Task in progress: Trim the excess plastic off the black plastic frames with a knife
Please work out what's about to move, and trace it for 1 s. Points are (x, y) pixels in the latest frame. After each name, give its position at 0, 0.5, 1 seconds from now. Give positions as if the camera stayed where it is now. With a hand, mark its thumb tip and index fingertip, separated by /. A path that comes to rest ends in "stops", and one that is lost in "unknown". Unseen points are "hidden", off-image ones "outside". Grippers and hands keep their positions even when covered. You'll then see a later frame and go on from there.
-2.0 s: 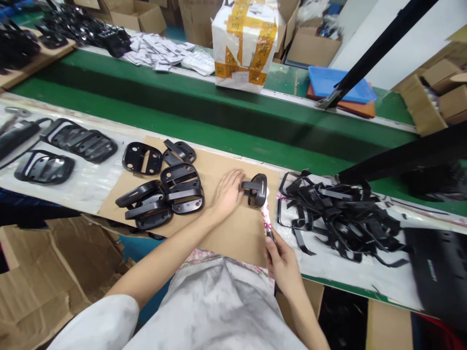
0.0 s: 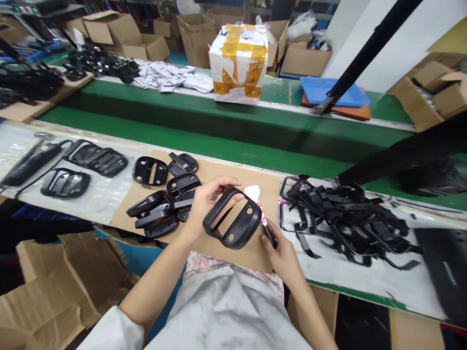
black plastic frame with handle: (233, 218) (90, 184) (113, 234)
left hand: (243, 195)/(240, 186) (90, 161)/(97, 169) (121, 187)/(122, 209)

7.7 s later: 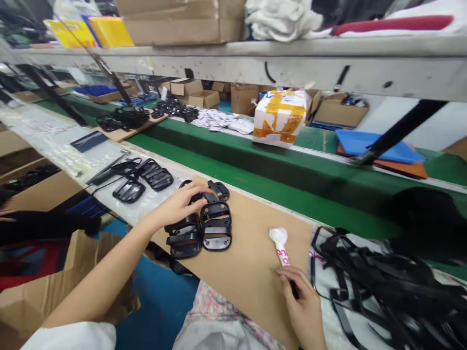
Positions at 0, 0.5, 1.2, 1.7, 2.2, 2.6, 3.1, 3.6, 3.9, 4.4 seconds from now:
hammer with white-wrapped head: (284, 259) (321, 270) (300, 243) stops
black plastic frame with handle: (218, 190) (234, 173) (284, 248) (280, 243) (279, 246) (278, 244) (283, 260) (290, 275) (292, 279) (304, 266)
curved black plastic strip: hidden hidden (338, 235) (288, 255) (288, 256) (286, 254) (287, 264) (299, 279) (302, 282) (318, 274)
left hand: (206, 199)/(211, 193) (231, 168)/(225, 165) (287, 242)/(287, 242) (278, 231)/(273, 235) (275, 240)/(274, 242) (274, 240)/(273, 245) (282, 241)/(276, 244) (279, 242)/(277, 259) (279, 247)/(274, 263) (281, 260)/(282, 272)
right hand: (283, 274)/(277, 274) (299, 279)/(289, 272) (362, 238)/(353, 247) (285, 270)/(272, 259) (285, 277)/(271, 263) (281, 271)/(272, 260) (298, 274)/(301, 254) (295, 283)/(291, 240) (300, 291)/(292, 243) (315, 269)/(310, 237)

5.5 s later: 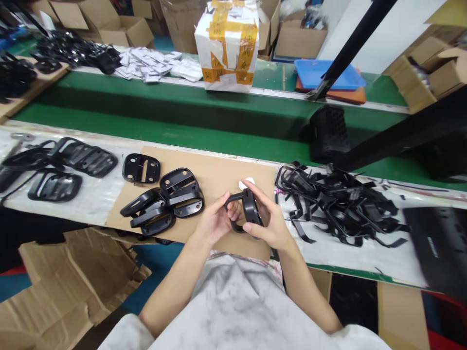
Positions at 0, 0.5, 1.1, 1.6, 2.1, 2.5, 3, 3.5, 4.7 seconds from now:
hammer with white-wrapped head: (250, 189) (256, 202) (261, 214) (271, 229) (262, 215) (261, 216) (266, 214) (272, 207) (274, 213)
black plastic frame with handle: (244, 210) (241, 207) (240, 178) (247, 182) (250, 185) (250, 185) (250, 184) (250, 182) (249, 189)
left hand: (233, 187)/(229, 208) (243, 215)/(235, 218) (230, 179)/(233, 175) (235, 183)/(237, 172) (236, 185)/(238, 172) (235, 186)/(238, 172) (234, 185)/(238, 172) (238, 181)/(244, 170) (236, 189)/(240, 174)
right hand: (241, 224)/(244, 181) (231, 221)/(240, 178) (264, 226)/(260, 215) (267, 222)/(260, 219) (259, 221)/(256, 212) (261, 222)/(258, 215) (260, 219)/(256, 216) (255, 212)/(262, 203) (270, 218)/(269, 208)

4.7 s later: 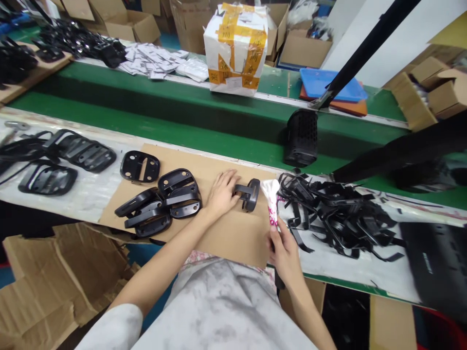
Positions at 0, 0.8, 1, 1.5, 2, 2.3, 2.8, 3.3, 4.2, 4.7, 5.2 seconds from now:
hammer with white-wrapped head: (273, 220) (266, 224) (259, 222) (256, 225) (253, 223) (251, 226) (273, 213) (277, 214) (284, 218) (287, 224) (262, 223)
black plastic frame with handle: (249, 193) (250, 193) (249, 194) (249, 193) (249, 191) (248, 193) (241, 233) (255, 243) (246, 249) (274, 209) (244, 191)
left hand: (236, 193)/(240, 179) (233, 194)/(237, 175) (233, 194)/(239, 177) (233, 193)/(238, 177) (233, 193)/(238, 177) (233, 194)/(238, 177) (243, 211)/(251, 190) (255, 216)/(257, 211) (246, 213)/(244, 218) (250, 213)/(244, 212) (217, 207)/(215, 206)
right hand: (269, 225)/(267, 215) (264, 231)/(260, 220) (259, 230)/(257, 221) (255, 233)/(253, 224) (259, 229)/(256, 223) (257, 231)/(253, 226) (263, 215)/(263, 205) (255, 219)/(256, 217) (244, 222)/(249, 227) (263, 212)/(261, 216) (254, 216)/(253, 213)

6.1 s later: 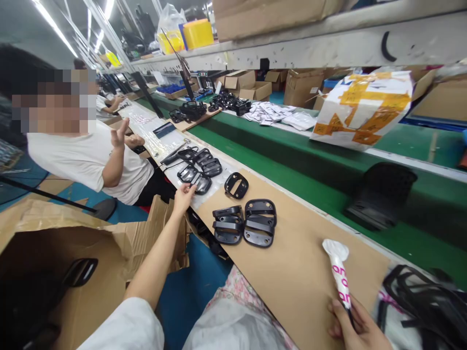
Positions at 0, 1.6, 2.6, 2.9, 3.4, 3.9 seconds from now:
hammer with white-wrapped head: (342, 288) (384, 320) stops
black plastic frame with handle: (201, 183) (224, 187) stops
black plastic frame with handle: (236, 185) (298, 271) (314, 266) (329, 263) (329, 276) (336, 295)
curved black plastic strip: hidden (415, 294) (458, 309) (368, 281) (341, 292) (345, 304)
left hand: (197, 184)/(192, 186) (308, 248)/(293, 261) (321, 252)/(317, 259) (326, 248)/(322, 257) (327, 258)/(322, 265) (333, 260)/(330, 274)
right hand: (331, 294)/(333, 291) (404, 297)/(406, 293) outside (377, 324)/(357, 302) (333, 312)/(315, 293) (353, 329)/(384, 291)

